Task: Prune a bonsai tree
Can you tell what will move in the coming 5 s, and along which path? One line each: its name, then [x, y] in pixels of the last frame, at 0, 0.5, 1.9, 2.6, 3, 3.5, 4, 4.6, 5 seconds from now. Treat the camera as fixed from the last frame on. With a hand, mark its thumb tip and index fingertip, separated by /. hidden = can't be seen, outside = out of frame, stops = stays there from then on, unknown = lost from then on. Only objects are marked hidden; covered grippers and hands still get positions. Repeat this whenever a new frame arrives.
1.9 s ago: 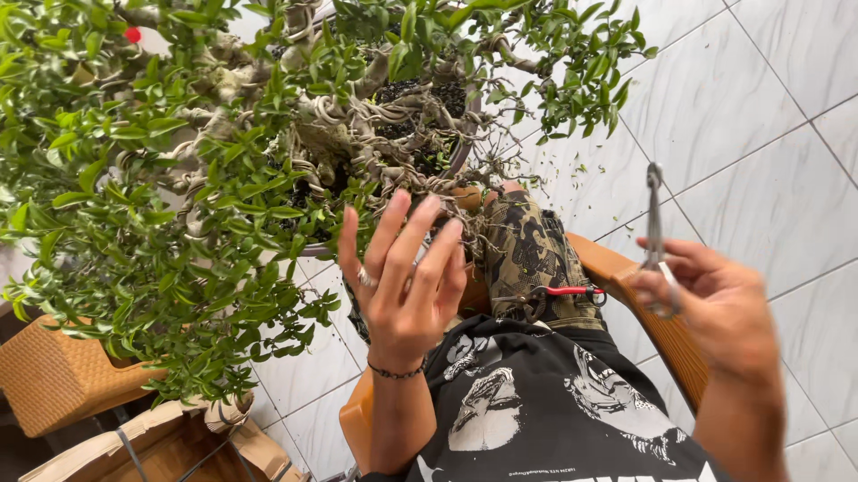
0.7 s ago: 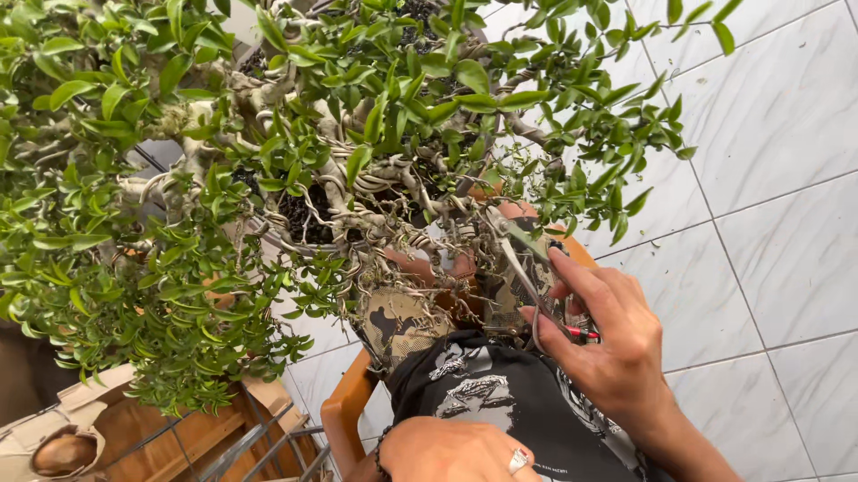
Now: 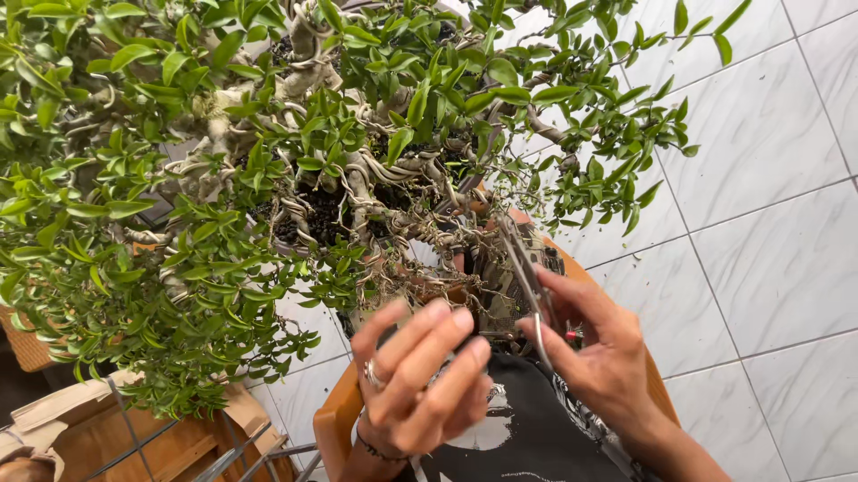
silver bonsai scissors: [527, 278] [548, 290] [578, 146] [578, 120] [587, 128] [584, 121] [591, 122] [621, 167] [614, 294]
left hand: [480, 384]/[481, 349] [477, 313]/[479, 280] [441, 293]/[456, 290] [428, 275]/[455, 280] [427, 274]/[453, 284] [427, 272]/[451, 282] [428, 271]/[453, 280] [441, 267]/[459, 265] [437, 283]/[440, 287]
right hand: [525, 325]/[539, 270] [561, 346]/[560, 281] [606, 105]/[585, 116] [635, 114]/[552, 114] [620, 108]/[567, 123] [625, 100]/[565, 113] [613, 125]/[568, 124] [679, 190]/[652, 125] [627, 335]/[599, 300]

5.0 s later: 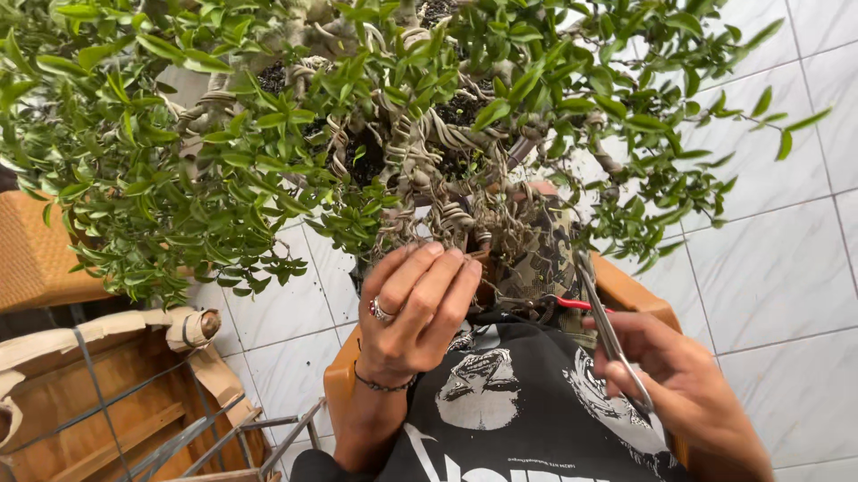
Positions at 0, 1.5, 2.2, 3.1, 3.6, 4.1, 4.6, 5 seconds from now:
silver bonsai scissors: [606, 328] [644, 258] [623, 121] [689, 334] [657, 338] [510, 362] [485, 353] [443, 350]
left hand: [471, 259]/[476, 264] [466, 261]/[481, 263] [464, 260]/[484, 263] [442, 305]/[451, 314] [404, 313]/[438, 278] [426, 314]/[446, 275] [430, 315]/[433, 282] [347, 381]/[381, 398]
right hand: [606, 368]/[589, 328] [699, 278]/[658, 234] [770, 73]/[634, 69] [730, 396]/[717, 282] [659, 376]/[662, 335] [531, 388]/[518, 357] [506, 378]/[496, 352] [457, 369]/[446, 344]

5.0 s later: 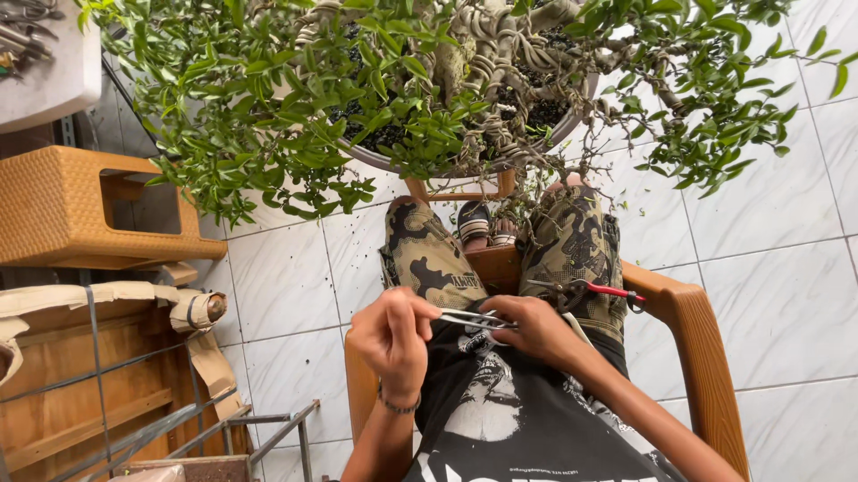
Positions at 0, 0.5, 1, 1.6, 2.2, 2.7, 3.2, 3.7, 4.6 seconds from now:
silver bonsai scissors: [476, 319] [444, 328] [510, 304] [648, 255] [639, 214] [632, 194] [650, 184] [648, 177] [692, 171]
left hand: [411, 291]/[440, 315] outside [499, 339]/[517, 340] [515, 246]/[517, 229] [530, 220]/[517, 201] [531, 211]/[523, 195] [530, 209]/[524, 194] [530, 211]/[522, 196] [529, 222]/[524, 202]
right hand: [490, 338]/[480, 312] [470, 339]/[464, 334] [492, 334]/[484, 309] [666, 305]/[670, 239] [665, 257]/[662, 196] [669, 226]/[664, 160] [690, 216]/[679, 144] [683, 207]/[662, 135] [737, 212]/[722, 122]

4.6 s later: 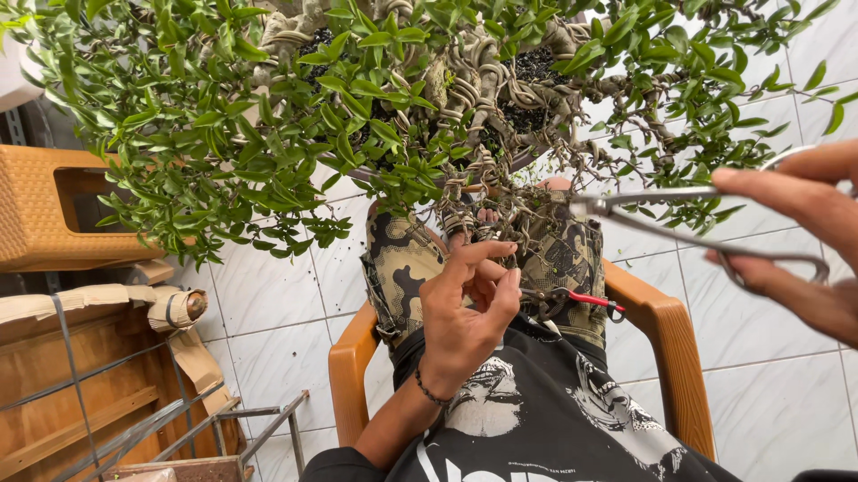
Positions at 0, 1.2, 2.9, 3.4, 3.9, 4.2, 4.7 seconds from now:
silver bonsai scissors: [686, 221] [665, 265] hidden hidden [591, 152] [616, 182] [652, 218]
left hand: [516, 272]/[511, 249] [507, 256]/[500, 246] [531, 252]/[525, 240] stops
right hand: [730, 265]/[721, 174] [700, 306]/[706, 235] unknown

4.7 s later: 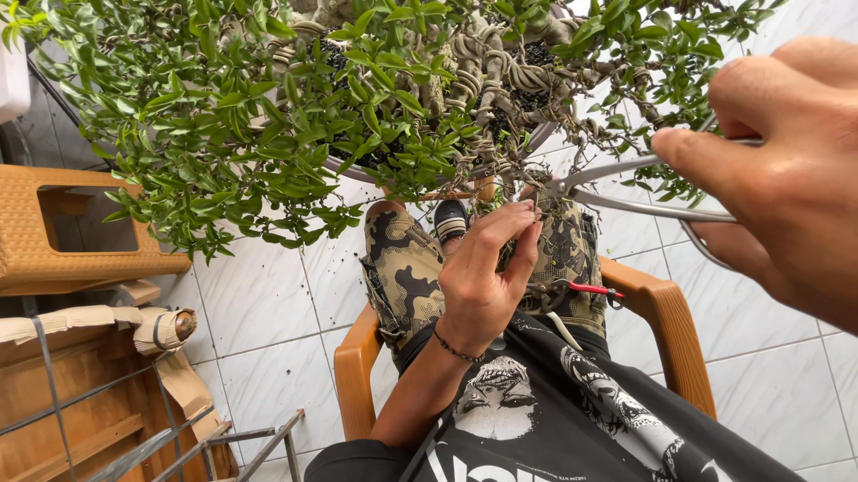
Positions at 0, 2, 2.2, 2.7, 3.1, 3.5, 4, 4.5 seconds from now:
silver bonsai scissors: [650, 183] [668, 158] [639, 146] [635, 209] [601, 195] [595, 194] [590, 197] [608, 198]
left hand: [538, 227]/[530, 218] [514, 229]/[512, 190] [512, 227]/[517, 182] [537, 234]/[519, 185] [526, 242]/[523, 198] [525, 241]/[513, 174] [524, 246]/[517, 176] [537, 237]/[497, 161]
right hand: [695, 238]/[675, 141] [719, 218]/[690, 96] [682, 124]/[649, 90] [654, 251]/[642, 191] [624, 234]/[619, 169] [624, 233]/[614, 172] [614, 235]/[613, 181] [626, 250]/[646, 170]

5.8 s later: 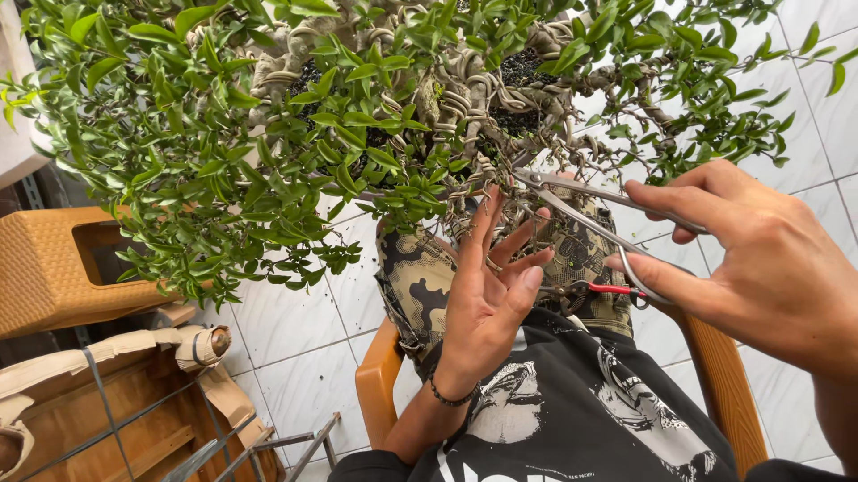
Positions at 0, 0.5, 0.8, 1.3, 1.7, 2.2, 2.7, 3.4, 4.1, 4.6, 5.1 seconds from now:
silver bonsai scissors: [603, 214] [604, 216] [604, 215] [614, 222] [578, 181] [628, 240] [595, 209] [605, 210] [629, 193] [637, 184] [617, 152]
right hand: [633, 264]/[627, 186] [629, 268]/[625, 197] [629, 265]/[624, 196] [627, 258]/[636, 191] [602, 217]/[610, 172] [655, 287]/[648, 218] [621, 259]/[638, 177] [635, 247]/[671, 227] [653, 218]/[615, 175] [656, 212]/[603, 159] [750, 156]/[585, 128]

